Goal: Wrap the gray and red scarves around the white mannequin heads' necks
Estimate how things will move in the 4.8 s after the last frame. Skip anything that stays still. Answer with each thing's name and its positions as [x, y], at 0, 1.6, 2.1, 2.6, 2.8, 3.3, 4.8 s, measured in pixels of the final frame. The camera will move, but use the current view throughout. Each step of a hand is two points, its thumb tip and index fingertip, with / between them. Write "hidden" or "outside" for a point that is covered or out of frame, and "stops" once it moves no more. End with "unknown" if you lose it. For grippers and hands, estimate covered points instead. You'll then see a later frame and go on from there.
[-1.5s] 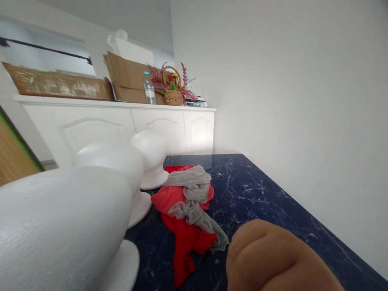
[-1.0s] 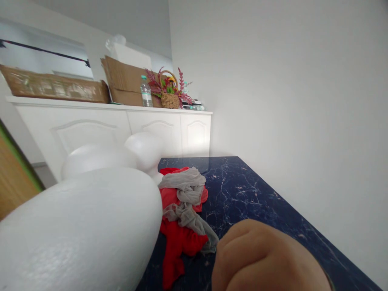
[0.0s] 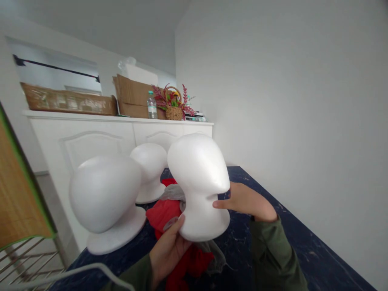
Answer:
white foam mannequin head: [199, 182] [232, 197] [230, 204] stops
gray scarf: [175, 194] [181, 199] [178, 244] [188, 278] [200, 276] [191, 259] [203, 210]
left hand: [188, 216]/[191, 211] [173, 182]/[177, 183] outside/[211, 287] [210, 281]/[218, 268] [196, 230]/[199, 224] [181, 197]/[184, 201] [111, 184]/[102, 157]
right hand: [215, 206]/[216, 192] [236, 221]/[248, 214] unknown

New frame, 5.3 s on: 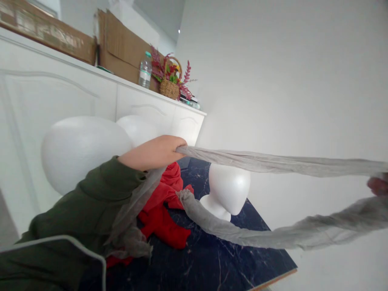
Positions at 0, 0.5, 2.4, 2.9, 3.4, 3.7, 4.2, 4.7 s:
gray scarf: [267, 166] [276, 190] [222, 181] [242, 152] [204, 193] [222, 213] [229, 218] [222, 226]
left hand: [185, 155]/[187, 155] [258, 164]/[258, 143] [188, 68]/[185, 71] unknown

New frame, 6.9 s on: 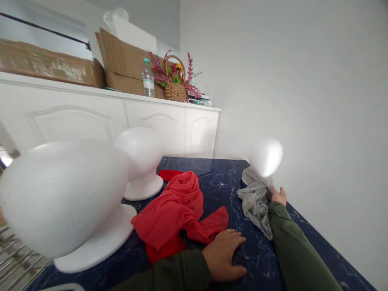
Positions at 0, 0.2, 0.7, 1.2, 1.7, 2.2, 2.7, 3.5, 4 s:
coral-red scarf: [176, 210] [176, 210] [185, 211] [182, 241] [188, 249] [218, 221] [231, 226] [246, 249] [237, 239]
left hand: [246, 279]/[247, 240] [245, 273]/[247, 242] [186, 229]/[183, 210] [175, 196]/[179, 194] [221, 290]/[224, 237] [186, 220]/[189, 208] [181, 207]/[183, 204] [181, 207]/[189, 204] [173, 197]/[182, 188]

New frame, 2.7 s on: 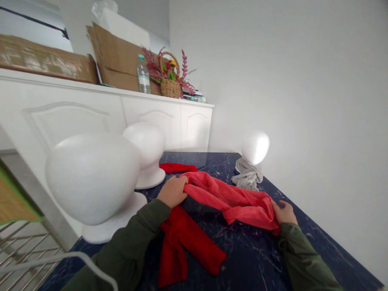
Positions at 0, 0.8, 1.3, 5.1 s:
coral-red scarf: [227, 200] [239, 205] [232, 204] [213, 254]
left hand: [186, 189]/[187, 187] [187, 187]/[193, 185] [179, 180]/[186, 173] [209, 213]/[207, 206]
right hand: [272, 200]/[279, 201] [296, 218]/[292, 214] [317, 219]/[315, 216] [247, 279]/[221, 234]

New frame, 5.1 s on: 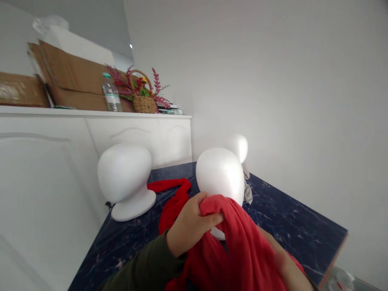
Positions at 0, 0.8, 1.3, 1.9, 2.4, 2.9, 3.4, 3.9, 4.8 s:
coral-red scarf: [236, 247] [183, 228] [203, 155] [201, 219] [220, 227] [219, 229] [216, 227] [216, 222] [221, 216]
right hand: [271, 252]/[236, 228] outside [241, 124]/[238, 132] [242, 199]/[241, 199] [235, 229]/[232, 216] [232, 221]/[230, 208] [222, 234]/[222, 216] [224, 235]/[225, 217] [232, 225]/[228, 226]

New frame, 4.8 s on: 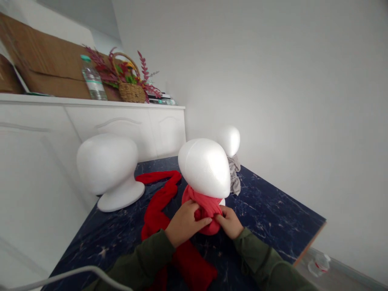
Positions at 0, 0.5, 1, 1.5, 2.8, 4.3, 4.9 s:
white foam mannequin head: [204, 175] [204, 175] [204, 175] [204, 175] hidden [262, 159] [262, 159]
coral-red scarf: [205, 209] [202, 211] [198, 209] [201, 208] hidden [251, 181] [251, 181]
deep red scarf: [179, 252] [179, 252] [179, 252] [179, 252] [175, 230] [225, 246] [212, 275]
left hand: [208, 217]/[206, 211] [190, 200]/[188, 205] unknown
right hand: [215, 217]/[211, 218] [218, 211]/[217, 212] [218, 209]/[218, 200] [224, 202]/[225, 192] unknown

